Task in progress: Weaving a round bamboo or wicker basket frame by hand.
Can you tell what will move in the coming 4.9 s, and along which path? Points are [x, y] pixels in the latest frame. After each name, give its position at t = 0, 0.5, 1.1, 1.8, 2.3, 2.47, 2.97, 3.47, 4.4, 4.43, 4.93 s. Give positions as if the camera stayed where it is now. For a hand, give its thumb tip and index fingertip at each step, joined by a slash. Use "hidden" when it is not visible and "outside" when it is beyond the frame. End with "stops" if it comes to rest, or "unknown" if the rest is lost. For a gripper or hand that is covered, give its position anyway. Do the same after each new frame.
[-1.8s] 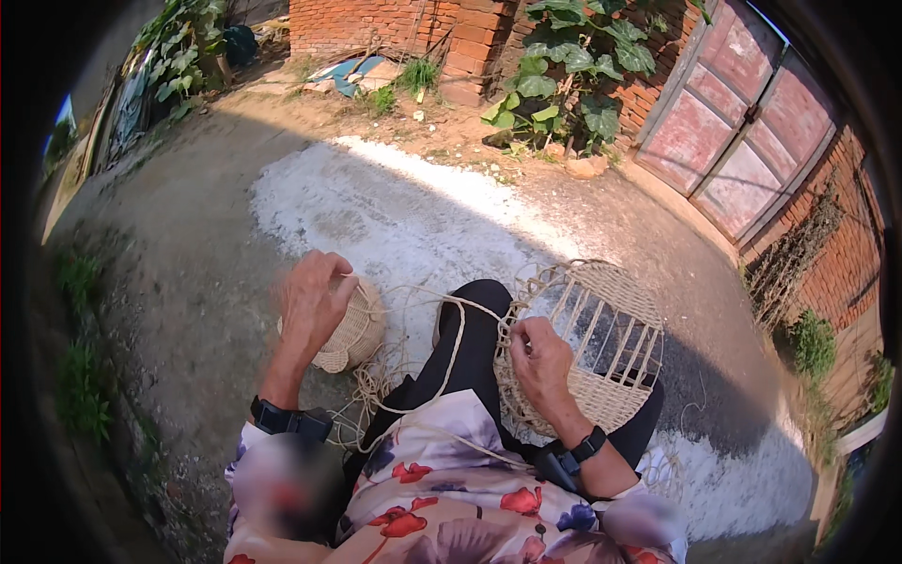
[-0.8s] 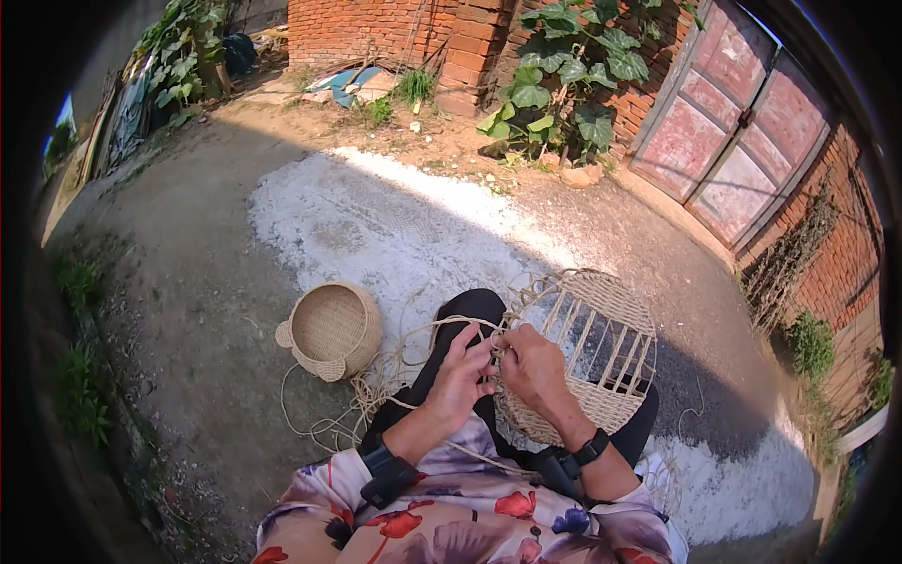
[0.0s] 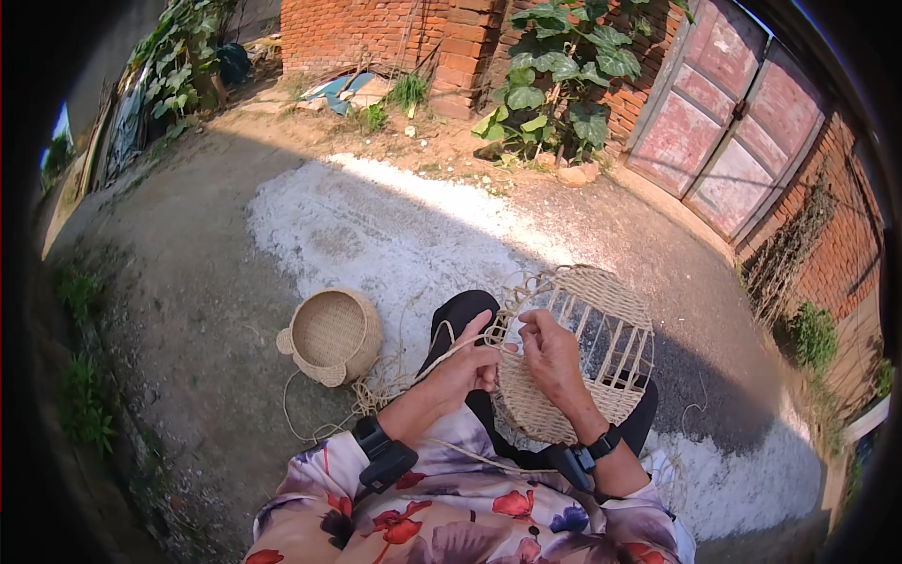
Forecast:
round partly woven wicker frame: [574, 352] [572, 352] [574, 353] [573, 355] [574, 353] [571, 354] [574, 357] [592, 366] [573, 355] stops
long beige weaving cord: [472, 338] [476, 340] [481, 345] [444, 328] [543, 369] [550, 366] [537, 338] [553, 350] [586, 378] [592, 376] [553, 355]
left hand: [498, 355]/[482, 318] [498, 344]/[496, 323] [502, 349]/[486, 328] [298, 251]/[303, 255] [516, 365]/[515, 360] [526, 360]/[524, 357] [532, 359]/[523, 357] [567, 378]/[563, 372] [565, 375]/[563, 373] [563, 374]/[559, 372] [559, 374]/[555, 372]
right hand: [525, 334]/[525, 320] [511, 345]/[516, 326] [515, 348]/[516, 336] [545, 348]/[552, 341] [583, 366]/[570, 368] [591, 365]/[582, 364] [551, 326]/[551, 321] [582, 352]/[586, 345] [627, 379]/[620, 384] [629, 373]/[623, 377] [569, 347]/[573, 339]

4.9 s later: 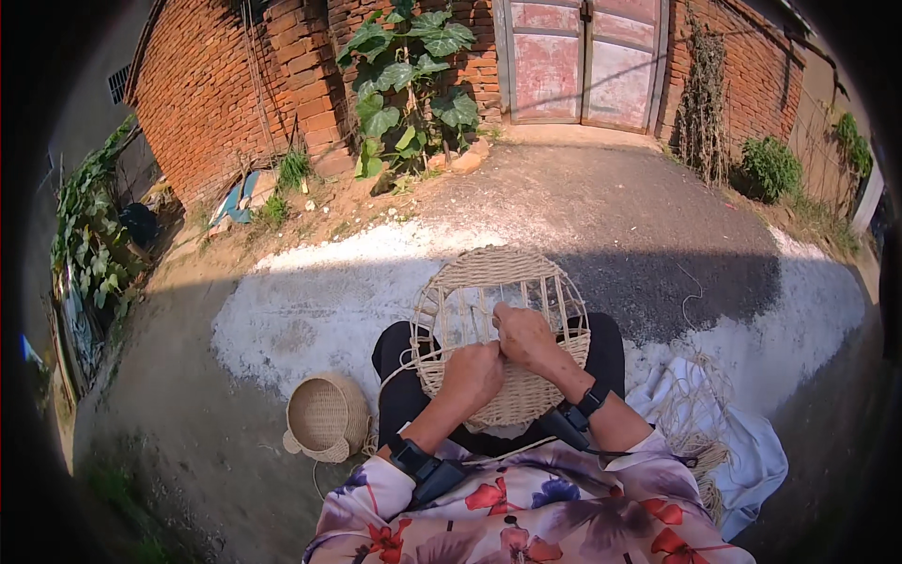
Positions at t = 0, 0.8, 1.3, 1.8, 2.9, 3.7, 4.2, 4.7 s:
round partly woven wicker frame: [500, 336] [497, 333] [495, 335] [494, 335] [500, 333] [500, 332] [485, 335] [480, 342]
long beige weaving cord: [486, 343] [515, 345] [538, 323] [520, 326] [562, 300] [556, 315] [558, 317] [557, 339]
left hand: [499, 357]/[496, 356] [495, 358]/[494, 345] [527, 343]/[521, 340] [521, 352]/[517, 347] [542, 304]/[542, 310] [550, 327]/[546, 326] [474, 314]/[475, 300] [473, 322]/[480, 310]
right hand: [498, 328]/[498, 318] [537, 331]/[547, 324] [559, 299]/[557, 303] [528, 328]/[529, 313] [589, 298]/[587, 291] [562, 332]/[560, 329] [590, 316]/[592, 318] [576, 342]/[580, 342]

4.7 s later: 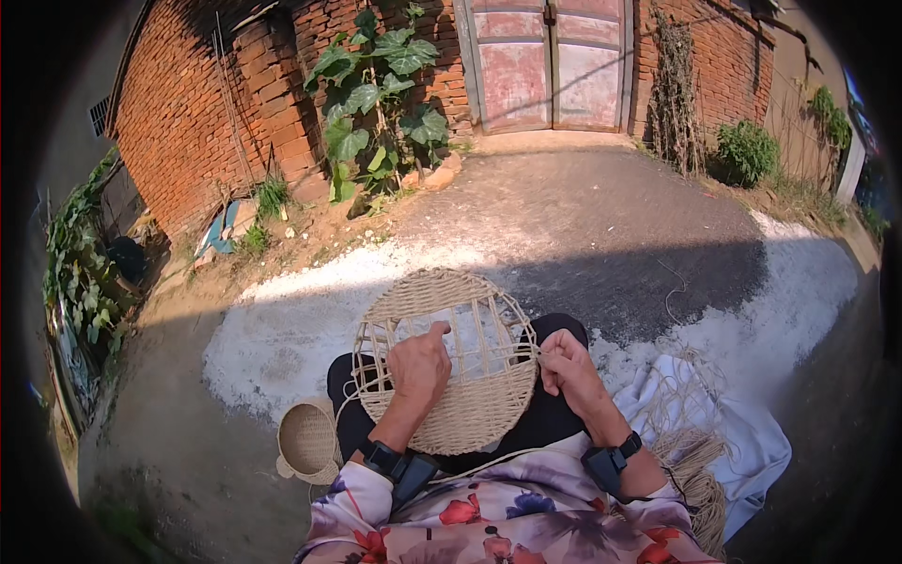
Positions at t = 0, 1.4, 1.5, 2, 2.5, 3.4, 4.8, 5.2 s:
long beige weaving cord: [521, 352] [556, 348] [561, 345] [456, 378] [269, 424] [508, 371] [534, 367] [542, 372]
left hand: [437, 342]/[442, 329] [462, 351]/[453, 346] [436, 338]/[427, 334] [360, 391]/[339, 370] [172, 473]/[166, 471] [457, 338]/[463, 324] [446, 353]/[448, 355] [449, 353]/[453, 356]
right hand: [541, 354]/[545, 353] [601, 350]/[601, 362] [605, 348]/[606, 348] [555, 359]/[564, 365] [561, 358]/[567, 368] [554, 365]/[561, 370] [563, 369]/[560, 358] [563, 370]/[565, 367]

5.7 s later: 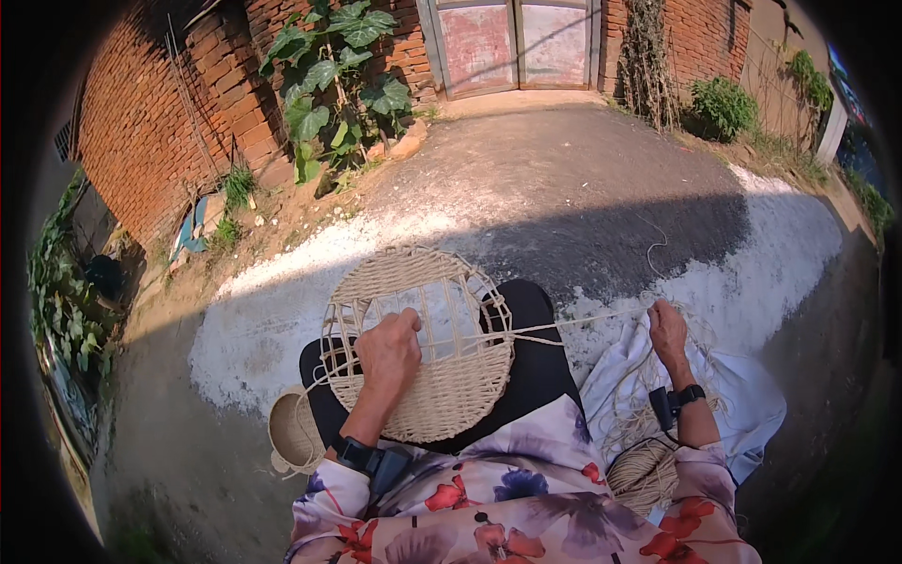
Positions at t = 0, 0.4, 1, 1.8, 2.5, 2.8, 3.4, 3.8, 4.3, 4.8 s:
long beige weaving cord: [557, 324] [502, 336] [531, 330] [517, 330] [527, 329] [493, 337] [508, 329] [502, 306] [484, 315] [487, 305]
left hand: [409, 328]/[413, 330] [399, 330]/[405, 329] [396, 329]/[402, 327] [464, 348]/[466, 335] [500, 351]/[493, 335] [506, 344]/[492, 337] [479, 324]/[478, 320] [475, 308]/[475, 287] [450, 329]/[459, 319] [466, 341]/[461, 322]
right hand: [649, 314]/[653, 313] [521, 330]/[519, 324] [608, 325]/[610, 323] [550, 330]/[555, 330] [555, 329]/[560, 330] [489, 344]/[498, 343] [503, 362]/[495, 325] [485, 358]/[483, 329] [476, 363]/[482, 322] [492, 342]/[495, 322]

